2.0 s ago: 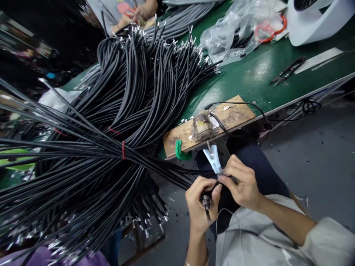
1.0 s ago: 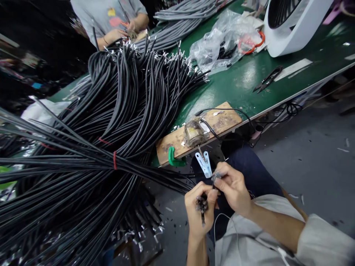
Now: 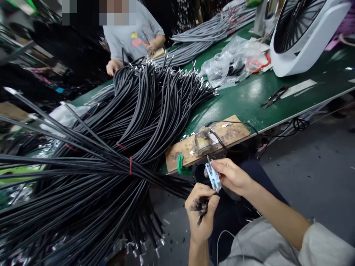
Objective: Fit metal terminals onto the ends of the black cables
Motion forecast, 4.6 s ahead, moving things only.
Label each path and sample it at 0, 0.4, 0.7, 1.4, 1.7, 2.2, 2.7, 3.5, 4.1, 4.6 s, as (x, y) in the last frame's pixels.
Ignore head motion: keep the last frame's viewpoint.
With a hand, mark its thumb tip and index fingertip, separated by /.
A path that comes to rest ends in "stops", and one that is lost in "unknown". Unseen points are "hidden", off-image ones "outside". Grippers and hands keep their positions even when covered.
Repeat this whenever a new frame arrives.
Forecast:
left hand: (216, 196)/(216, 198) (220, 200)/(222, 202) (213, 206)/(224, 204) (218, 208)/(218, 205) (217, 203)/(216, 206) (214, 200)/(218, 216) (222, 203)/(223, 206) (219, 194)/(219, 198) (227, 206)/(231, 202) (219, 202)/(224, 209)
right hand: (211, 162)/(211, 178) (227, 165)/(224, 174) (231, 188)/(230, 187) (219, 197)/(219, 208) (218, 192)/(217, 202) (216, 200)/(220, 197) (223, 197)/(225, 197) (216, 160)/(209, 178) (226, 200)/(226, 203) (222, 190)/(222, 195)

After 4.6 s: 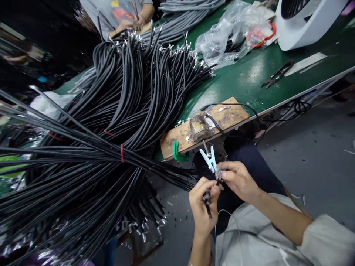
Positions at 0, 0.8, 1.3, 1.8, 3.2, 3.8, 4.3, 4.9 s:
left hand: (217, 185)/(221, 191) (218, 182)/(218, 185) (214, 182)/(219, 189) (215, 179)/(218, 190) (213, 185)/(217, 189) (226, 191)/(222, 191) (218, 192)/(216, 198) (219, 184)/(219, 185)
right hand: (219, 174)/(219, 179) (226, 170)/(229, 174) (226, 171)/(225, 178) (219, 178)/(222, 188) (222, 153)/(216, 164) (214, 200)/(209, 189) (214, 191)/(213, 186) (217, 175)/(220, 185)

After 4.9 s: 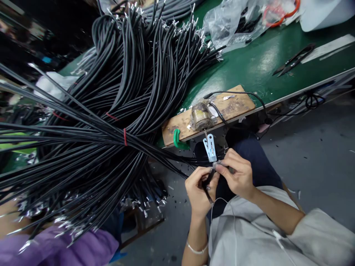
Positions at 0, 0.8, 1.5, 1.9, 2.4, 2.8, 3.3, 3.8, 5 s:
left hand: (217, 173)/(217, 174) (212, 174)/(215, 185) (217, 171)/(216, 177) (216, 171)/(216, 175) (218, 175)/(216, 179) (213, 176)/(208, 179) (214, 170)/(214, 171) (209, 176)/(214, 181) (208, 172)/(212, 186)
right hand: (216, 164)/(218, 173) (216, 175)/(212, 168) (217, 163)/(222, 152) (220, 166)/(218, 156) (216, 167)/(224, 178) (208, 139)/(212, 151) (219, 135)/(210, 152) (218, 181)/(215, 178) (217, 162)/(212, 169)

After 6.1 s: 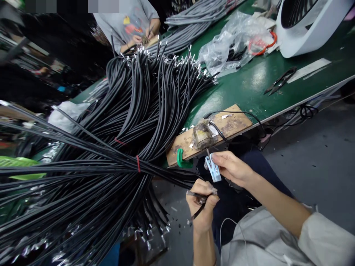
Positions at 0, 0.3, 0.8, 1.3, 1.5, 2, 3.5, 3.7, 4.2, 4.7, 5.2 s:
left hand: (218, 194)/(213, 195) (219, 187)/(217, 188) (221, 195)/(227, 197) (220, 195)/(221, 194) (221, 195)/(221, 195) (219, 190)/(222, 197) (220, 195)/(215, 201) (214, 194)/(210, 197) (217, 191)/(218, 193) (199, 188)/(211, 181) (208, 191)/(219, 191)
right hand: (210, 155)/(211, 168) (213, 154)/(209, 169) (231, 176)/(232, 180) (222, 185)/(222, 190) (220, 189)/(221, 189) (221, 180)/(222, 187) (211, 163)/(220, 170) (207, 157)/(211, 170) (221, 151)/(214, 166) (220, 188)/(224, 189) (217, 190)/(217, 192)

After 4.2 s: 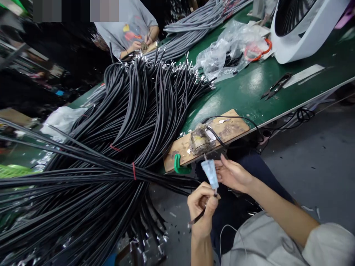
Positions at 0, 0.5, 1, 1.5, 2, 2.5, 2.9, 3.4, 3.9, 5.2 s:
left hand: (215, 198)/(217, 201) (197, 196)/(210, 187) (206, 198)/(218, 198) (221, 200)/(224, 204) (219, 196)/(221, 200) (215, 195)/(220, 215) (217, 196)/(221, 217) (219, 196)/(221, 210) (220, 202)/(216, 210) (222, 203)/(224, 204)
right hand: (219, 157)/(212, 172) (218, 196)/(223, 196) (215, 197)/(215, 199) (216, 189)/(222, 194) (219, 186)/(220, 192) (216, 198)/(214, 192) (221, 193)/(219, 189) (220, 192)/(222, 197) (215, 177)/(222, 178) (233, 175)/(237, 178)

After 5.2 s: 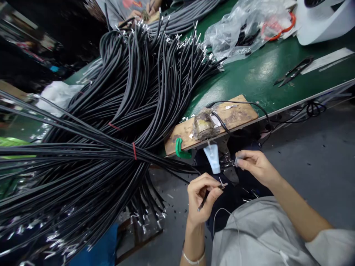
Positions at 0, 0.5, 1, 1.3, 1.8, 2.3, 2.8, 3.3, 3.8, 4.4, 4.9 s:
left hand: (222, 188)/(223, 190) (222, 189)/(221, 192) (218, 178)/(218, 181) (219, 183)/(220, 186) (226, 181)/(225, 182) (218, 178)/(220, 181) (219, 178)/(222, 186) (220, 177)/(223, 190) (226, 189)/(228, 195) (219, 182)/(221, 194) (219, 192)/(224, 196)
right hand: (235, 163)/(238, 166) (218, 158)/(225, 169) (209, 148)/(212, 161) (227, 142)/(218, 159) (219, 178)/(224, 184) (223, 172)/(221, 182) (222, 173)/(218, 164) (224, 178)/(224, 164) (227, 185)/(228, 182) (219, 180)/(220, 183) (230, 185)/(228, 194)

